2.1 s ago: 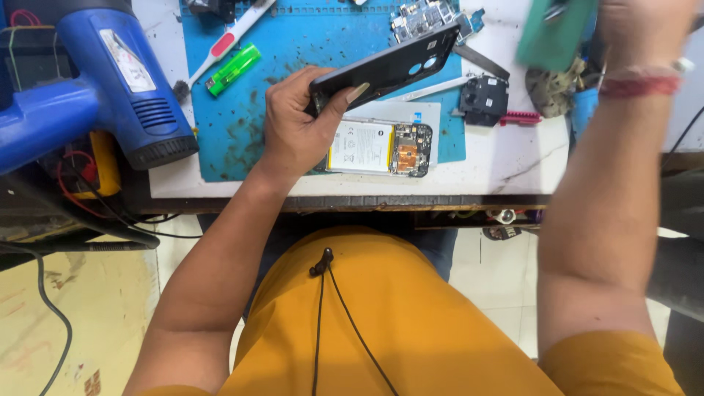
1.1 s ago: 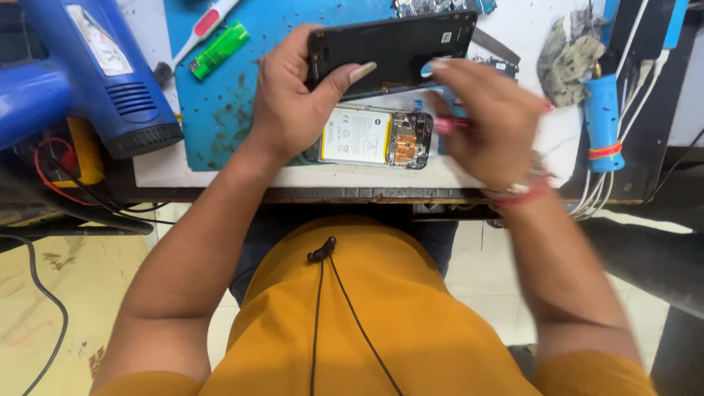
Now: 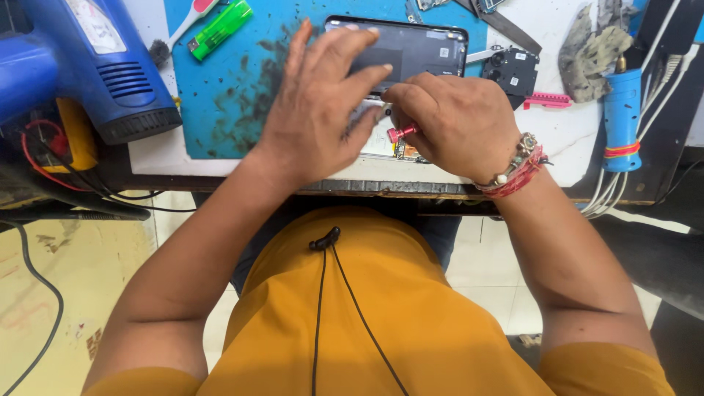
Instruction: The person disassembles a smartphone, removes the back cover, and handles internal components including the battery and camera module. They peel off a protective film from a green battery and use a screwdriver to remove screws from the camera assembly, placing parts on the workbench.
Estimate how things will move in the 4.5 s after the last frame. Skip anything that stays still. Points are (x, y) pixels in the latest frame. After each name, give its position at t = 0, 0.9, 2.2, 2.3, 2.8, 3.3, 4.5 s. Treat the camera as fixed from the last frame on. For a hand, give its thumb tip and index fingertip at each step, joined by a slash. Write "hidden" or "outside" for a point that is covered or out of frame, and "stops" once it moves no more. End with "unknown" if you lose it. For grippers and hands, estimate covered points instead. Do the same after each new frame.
small red screwdriver: (403, 132) (459, 150) (462, 115) (461, 117) (455, 117) (447, 106) (580, 149)
left hand: (375, 112)/(383, 68) (403, 170)/(385, 99) (412, 174)/(387, 96) (413, 174)/(388, 97) (412, 176)/(387, 96) (408, 176)/(393, 100) (412, 170)/(395, 110)
right hand: (401, 128)/(391, 95) (444, 120)/(445, 107) (429, 106)/(455, 84) (430, 106)/(455, 85) (424, 108)/(450, 86) (406, 103)/(444, 75) (540, 118)/(561, 93)

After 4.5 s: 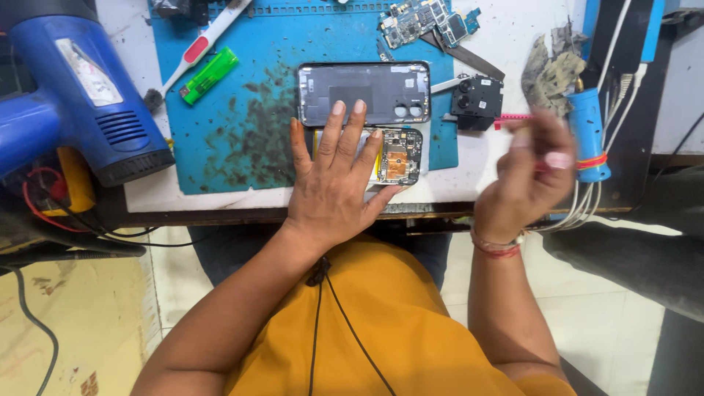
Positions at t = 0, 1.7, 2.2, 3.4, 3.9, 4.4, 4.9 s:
phone display panel with orange flex cable: hidden hidden (409, 151) (391, 185) (386, 175) (385, 181) (384, 188)
small red screwdriver: (551, 163) hidden (462, 220) (488, 147) (442, 204) (462, 158) (474, 144)
left hand: (396, 189)/(376, 134) (398, 204)/(394, 170) (384, 131)/(422, 106) (359, 137)/(424, 150) (345, 122)/(418, 134) (348, 135)/(413, 141) (357, 146)/(416, 154)
right hand: (511, 134)/(527, 111) (674, 252)/(688, 258) (420, 213)/(419, 210) (434, 147)/(449, 142) (399, 189)/(423, 134) (423, 139)/(434, 123) (425, 147)/(439, 140)

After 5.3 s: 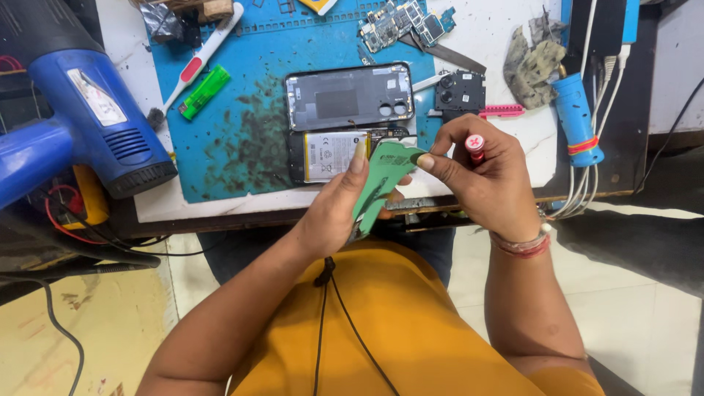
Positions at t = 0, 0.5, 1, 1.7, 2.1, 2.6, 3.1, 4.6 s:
phone display panel with orange flex cable: (377, 185) (391, 158) (394, 160) (397, 163) (397, 164) (397, 165) (395, 163) (319, 123)
green backing sheet with gray reverse: (382, 183) (390, 156) (393, 159) (397, 163) (398, 164) (398, 164) (397, 162) (385, 176)
small red screwdriver: (475, 148) (455, 178) (453, 179) (451, 182) (451, 186) (449, 186) (447, 189) (469, 208)
left hand: (355, 160)/(406, 165) (373, 152)/(401, 163) (382, 160)/(400, 168) (384, 162)/(391, 176) (385, 163)/(390, 176) (386, 164)/(389, 183) (382, 161)/(384, 183) (305, 73)/(342, 93)
right hand: (422, 162)/(435, 154) (407, 155)/(416, 139) (405, 156)/(415, 147) (415, 161)/(419, 156) (416, 160)/(419, 154) (410, 169)/(420, 161) (407, 164)/(416, 156) (446, 176)/(444, 162)

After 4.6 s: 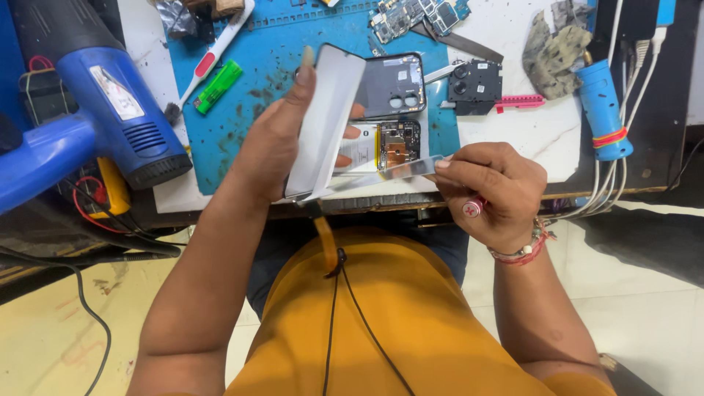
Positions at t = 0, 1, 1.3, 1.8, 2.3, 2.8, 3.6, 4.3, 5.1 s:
phone display panel with orange flex cable: (322, 123) (309, 103) (338, 113) (344, 123) (343, 121) (348, 129) (343, 135) (341, 134) (331, 148)
green backing sheet with gray reverse: (391, 175) (510, 85) (499, 79) (499, 79) (499, 79) (499, 79) (499, 79) (499, 79) (529, 74)
white backlight sheet: (332, 123) (313, 95) (343, 110) (365, 127) (428, 98) (341, 126) (342, 133) (341, 132) (329, 142)
small red screwdriver: (474, 207) (552, 144) (479, 178) (431, 155) (487, 154) (383, 202) (386, 227) (383, 225) (561, 147)
left hand: (303, 74)/(347, 92) (262, 45)/(322, 44) (321, 79)/(346, 59) (300, 88)/(355, 66) (253, 93)/(362, 64) (275, 96)/(369, 77) (283, 98)/(373, 82) (281, 98)/(373, 85) (310, 109)/(355, 90)
right hand: (451, 174)/(448, 159) (519, 138)/(537, 126) (415, 185)/(439, 144) (392, 163)/(395, 150) (448, 142)/(450, 127) (346, 219)/(368, 161) (356, 205)/(362, 174) (352, 204)/(361, 171) (560, 123)/(563, 111)

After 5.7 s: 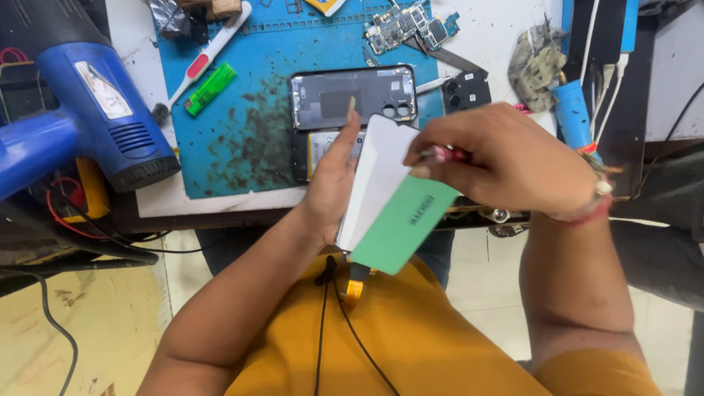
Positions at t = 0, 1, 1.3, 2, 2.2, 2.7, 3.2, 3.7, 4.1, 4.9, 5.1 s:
phone display panel with orange flex cable: (372, 183) (358, 163) (357, 161) (360, 160) (366, 161) (358, 186) (369, 205) (370, 208) (373, 209) stops
green backing sheet with gray reverse: (407, 218) (359, 160) (358, 158) (360, 158) (366, 160) (358, 185) (369, 205) (371, 210) stops
small red screwdriver: (442, 155) (403, 224) (396, 227) (431, 206) (435, 207) (455, 200) (431, 190) (443, 190) (445, 198) (445, 193) (445, 188)
left hand: (347, 110)/(417, 145) (298, 101)/(391, 119) (308, 104)/(384, 111) (359, 135)/(392, 116) (332, 118)/(377, 102) (324, 130)/(388, 114) (312, 134)/(400, 130) (326, 141)/(404, 135) (325, 140)/(404, 139) (329, 138)/(414, 147) (342, 140)/(408, 143)
right hand: (427, 168)/(418, 159) (359, 235)/(368, 184) (354, 229)/(366, 181) (392, 202)/(382, 197) (395, 204)/(383, 202) (410, 188)/(418, 166) (394, 177)/(404, 148) (399, 179)/(406, 163) (400, 181)/(408, 168) (396, 181)/(405, 157) (405, 172)/(427, 140)

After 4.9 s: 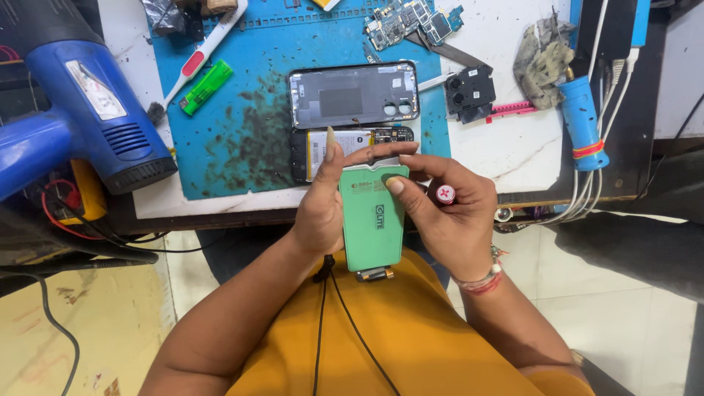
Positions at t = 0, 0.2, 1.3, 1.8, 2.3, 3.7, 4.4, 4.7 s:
phone display panel with orange flex cable: (373, 217) (372, 215) (486, 93) (692, 158) (687, 140) hidden hidden hidden
green backing sheet with gray reverse: (373, 218) (372, 214) (486, 90) hidden hidden hidden hidden hidden
small red screwdriver: (444, 195) (445, 190) (521, 166) (639, 160) (656, 161) (554, 103) (449, 179) (443, 185)
black camera and motherboard cover: (470, 93) (470, 93) (470, 93) (470, 93) (470, 93) (471, 102) (384, 149) (384, 155)
left hand: (324, 140)/(412, 147) (338, 141)/(407, 143) (331, 143)/(352, 125) (288, 128)/(280, 107) (295, 132)/(287, 109) (309, 136)/(297, 115) (359, 194)/(362, 158) (374, 194)/(370, 159)
right hand: (394, 182)/(404, 157) (403, 173)/(426, 141) (509, 143)/(489, 150) outside outside (508, 91)/(512, 87) (413, 175)/(413, 173) (413, 182)/(423, 164)

